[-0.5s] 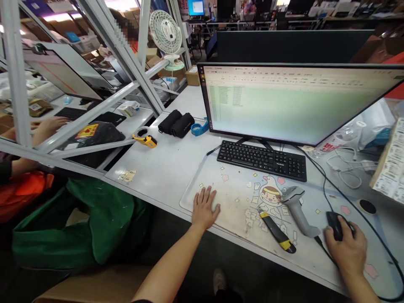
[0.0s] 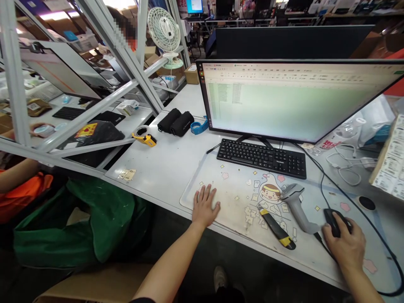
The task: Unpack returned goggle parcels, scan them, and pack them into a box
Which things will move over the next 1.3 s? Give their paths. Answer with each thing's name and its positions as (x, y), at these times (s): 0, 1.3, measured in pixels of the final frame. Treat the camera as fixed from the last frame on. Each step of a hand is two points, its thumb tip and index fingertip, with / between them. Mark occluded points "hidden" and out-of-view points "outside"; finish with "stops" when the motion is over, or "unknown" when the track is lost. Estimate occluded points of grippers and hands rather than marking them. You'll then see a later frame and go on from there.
left hand: (216, 202)/(215, 189) (291, 175)/(293, 165)

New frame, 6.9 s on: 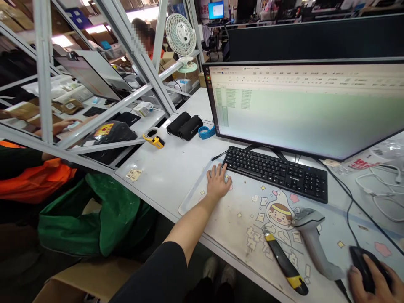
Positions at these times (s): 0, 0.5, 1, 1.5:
black wired mouse: hidden hidden (373, 270) (367, 261)

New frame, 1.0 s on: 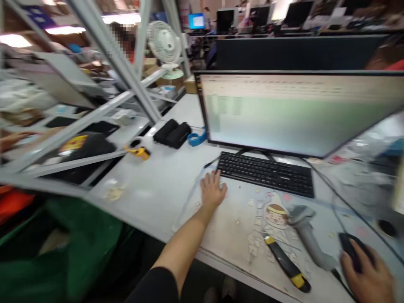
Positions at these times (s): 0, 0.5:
black wired mouse: (353, 251) (348, 243)

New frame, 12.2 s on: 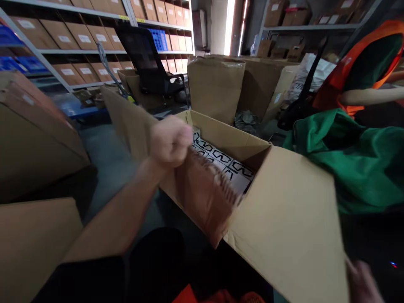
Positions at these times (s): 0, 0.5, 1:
large brown cardboard box: hidden (191, 170) (161, 188)

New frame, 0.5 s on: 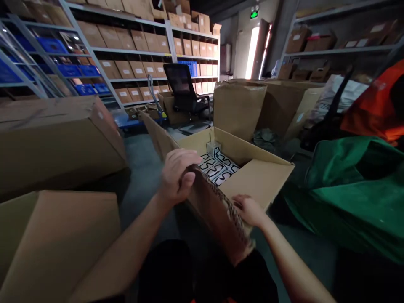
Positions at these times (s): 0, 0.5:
large brown cardboard box: (218, 181) (190, 194)
left hand: (191, 177)/(201, 167) (91, 148)/(107, 151)
right hand: (228, 201)/(229, 195) (239, 195)/(240, 195)

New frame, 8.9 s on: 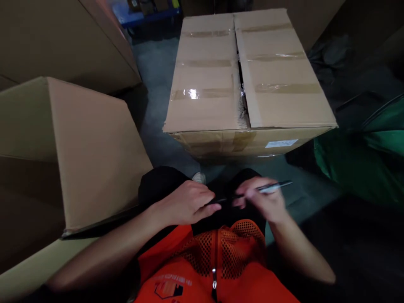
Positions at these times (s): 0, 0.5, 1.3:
large brown cardboard box: (243, 84) (246, 85) (236, 99)
black marker pen: (264, 189) (254, 170) (212, 153)
black marker cap: (217, 201) (181, 116) (182, 114)
left hand: (218, 205)/(203, 209) (186, 116)/(189, 113) (186, 115)/(186, 119)
right hand: (245, 194)/(240, 193) (245, 164)/(236, 161) (206, 154)/(203, 150)

